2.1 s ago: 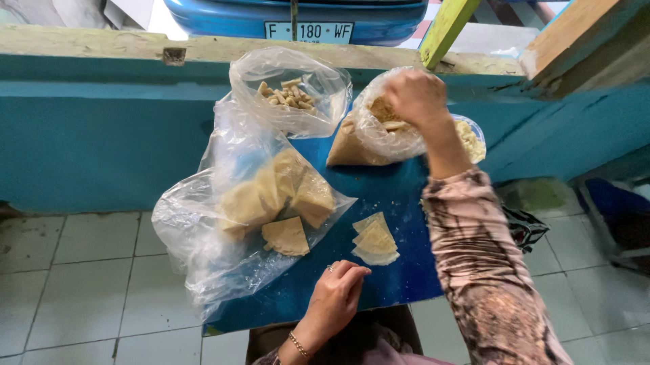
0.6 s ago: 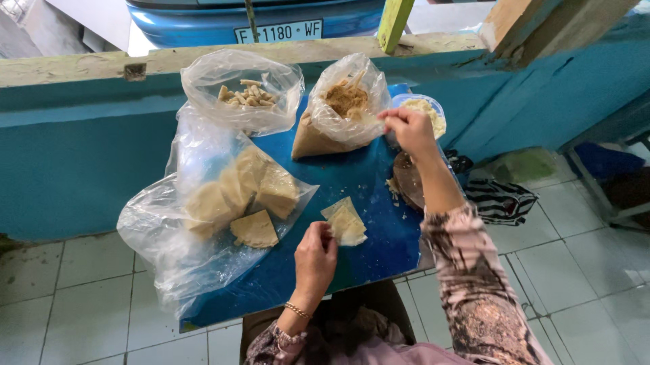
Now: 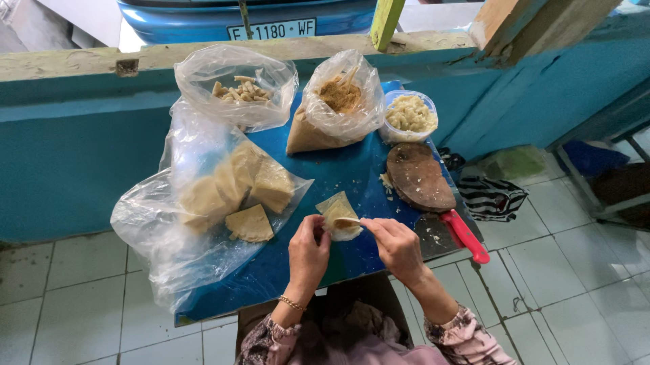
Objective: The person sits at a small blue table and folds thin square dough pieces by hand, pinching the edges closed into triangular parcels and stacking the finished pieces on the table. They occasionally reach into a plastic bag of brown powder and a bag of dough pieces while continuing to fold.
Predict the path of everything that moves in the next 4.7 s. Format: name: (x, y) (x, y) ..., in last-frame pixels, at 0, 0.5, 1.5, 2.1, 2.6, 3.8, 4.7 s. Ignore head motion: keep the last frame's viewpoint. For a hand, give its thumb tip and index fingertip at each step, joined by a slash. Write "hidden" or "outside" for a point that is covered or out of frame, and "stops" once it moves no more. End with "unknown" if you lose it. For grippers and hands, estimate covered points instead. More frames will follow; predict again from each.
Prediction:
small white plastic spoon: (347, 222) (361, 222) (336, 100) stops
thin triangular dough wrapper: (340, 218) (341, 221) (344, 220) (341, 215) (344, 244) (342, 254) (343, 257)
left hand: (327, 232)/(321, 219) (328, 232)/(322, 221) (338, 240)/(339, 228) (330, 237)/(335, 234) (336, 262)/(337, 262) (333, 267)/(333, 260) (338, 267)/(336, 264)
right hand: (374, 230)/(364, 219) (383, 223)/(378, 217) (358, 235)/(365, 230) (347, 243)/(342, 229) (351, 266)/(348, 262) (346, 271)/(350, 266) (348, 275)/(347, 267)

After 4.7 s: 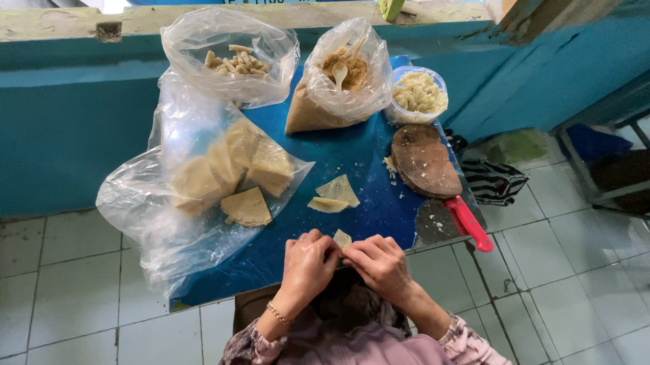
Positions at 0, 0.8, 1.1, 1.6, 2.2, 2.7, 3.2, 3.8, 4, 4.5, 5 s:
small white plastic spoon: (339, 75) (339, 75) (339, 75) (339, 75) (339, 75) (339, 75) (339, 75) (339, 75) (340, 70) (343, 61) (348, 64)
thin triangular dough wrapper: (342, 241) (342, 237) (339, 237) (318, 184) hidden hidden hidden hidden hidden hidden hidden
thin triangular dough wrapper: (327, 205) (327, 205) (327, 205) (327, 205) (335, 201) (338, 194) (343, 215) (347, 229) stops
left hand: (337, 251)/(334, 248) (335, 253)/(341, 247) (330, 233)/(334, 225) (322, 208)/(315, 195) (322, 212)/(324, 208) (325, 193)/(323, 192) (330, 225)/(335, 220) (340, 253)/(340, 247) (330, 245)/(331, 240) (343, 247)/(340, 225) (336, 232)/(338, 218)
right hand: (347, 259)/(346, 251) (350, 244)/(349, 237) (343, 259)/(348, 230) (334, 185)/(329, 178) (332, 195)/(333, 187) (345, 188)/(347, 183) (362, 221)/(356, 216) (364, 85)/(359, 79) (340, 77)/(355, 71) (353, 65)/(350, 57) (345, 72)/(349, 73)

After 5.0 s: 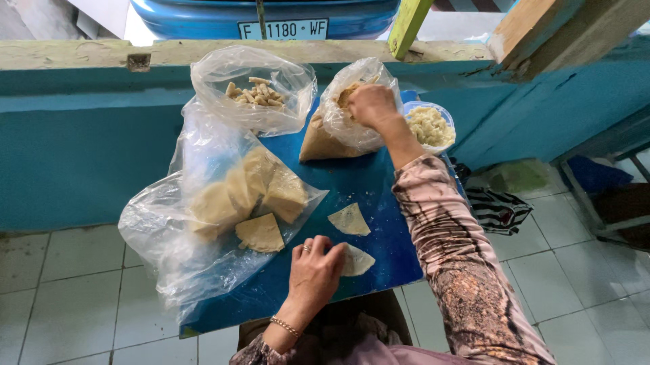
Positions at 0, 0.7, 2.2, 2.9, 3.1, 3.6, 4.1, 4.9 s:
small white plastic spoon: (359, 96) (366, 99) (353, 251) (369, 209) (375, 116) (366, 121) stops
thin triangular dough wrapper: (355, 261) (339, 242) (348, 254) (342, 259) (344, 258) (342, 257) (340, 256) (337, 248)
left hand: (344, 258)/(346, 244) (327, 246)/(333, 229) (339, 270)/(347, 252) (324, 271)/(323, 259) (328, 272)/(318, 265) (332, 264)/(319, 265) (330, 260)/(323, 261) (333, 267)/(336, 263)
right hand: (355, 102)/(358, 103) (374, 92)/(379, 98) (366, 246)/(364, 241) (389, 201)/(383, 200) (397, 112)/(395, 113) (359, 251)/(366, 245) (352, 257)/(358, 251) (348, 267)/(342, 257)

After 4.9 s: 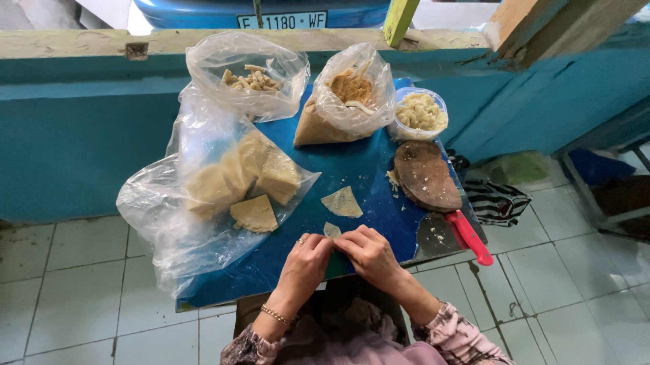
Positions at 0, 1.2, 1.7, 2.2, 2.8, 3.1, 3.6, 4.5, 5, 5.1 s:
small white plastic spoon: (359, 105) (359, 105) (359, 105) (359, 105) (359, 105) (357, 107) (350, 92) (371, 106) (345, 236) (340, 236)
thin triangular dough wrapper: (332, 233) (338, 247) (333, 244) (290, 100) hidden hidden hidden hidden hidden hidden
thin triangular dough wrapper: (342, 203) (342, 203) (342, 203) (342, 203) (342, 203) (348, 205) (360, 194) (339, 236) (331, 240) (331, 241)
left hand: (328, 252)/(331, 248) (332, 252)/(328, 253) (327, 246)/(328, 243) (319, 241)/(322, 236) (339, 235)/(338, 224) (328, 213)/(328, 206) (358, 192)/(355, 187) (342, 264)/(338, 254) (322, 267)/(322, 254) (322, 265)/(322, 255)
right hand: (343, 251)/(337, 242) (343, 258)/(343, 253) (342, 269)/(338, 246) (299, 101)/(290, 94) (363, 100)/(370, 95) (367, 107)/(373, 104) (361, 91)/(362, 91) (385, 106)/(384, 111) (360, 233)/(362, 231) (357, 238)/(358, 235)

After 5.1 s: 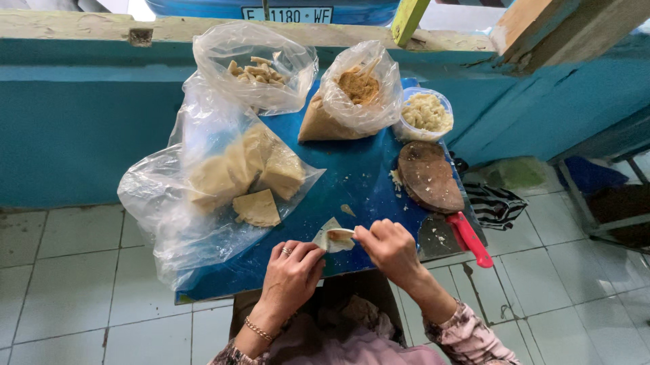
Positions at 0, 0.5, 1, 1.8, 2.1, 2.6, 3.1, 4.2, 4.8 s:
small white plastic spoon: (340, 233) (342, 236) hidden hidden hidden hidden (355, 100) stops
left hand: (321, 262)/(322, 252) (322, 253)/(322, 243) (318, 249)/(310, 245) (315, 245)/(310, 235) (321, 243)/(309, 235) (319, 243)/(307, 236) (315, 238)/(306, 239) (327, 245)/(323, 242) (329, 234)/(329, 235)
right hand: (358, 237)/(358, 233) (362, 241)/(359, 231) (363, 97)/(365, 78) (351, 245)/(356, 241) (347, 244)/(353, 235) (345, 245)/(344, 231) (340, 254)/(331, 240) (335, 245)/(333, 238) (340, 245)/(337, 238)

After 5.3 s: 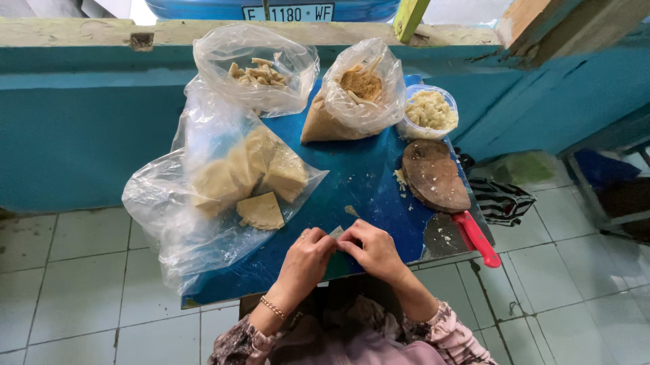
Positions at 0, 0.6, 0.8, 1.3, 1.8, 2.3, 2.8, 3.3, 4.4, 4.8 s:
thin triangular dough wrapper: (337, 234) (341, 233) (337, 231) (321, 148) hidden hidden hidden hidden hidden hidden
stack of triangular dough wrappers: (260, 212) (260, 212) (260, 212) (260, 212) (249, 212) (272, 213) (311, 240) (334, 249) (331, 243) (329, 255)
left hand: (332, 248)/(332, 246) (334, 242)/(334, 241) (332, 226)/(333, 224) (252, 218)/(249, 197) (249, 235)/(239, 215) (271, 211)/(270, 202) (311, 236)/(308, 227) (337, 261)/(327, 248) (329, 249)/(323, 234) (334, 261)/(328, 242)
right hand: (341, 244)/(342, 241) (349, 242)/(344, 232) (340, 254)/(344, 231) (330, 152)/(328, 146) (267, 227)/(274, 207) (281, 207)/(283, 202) (326, 236)/(326, 235) (348, 255)/(346, 251) (348, 231)/(346, 222) (343, 259)/(344, 249)

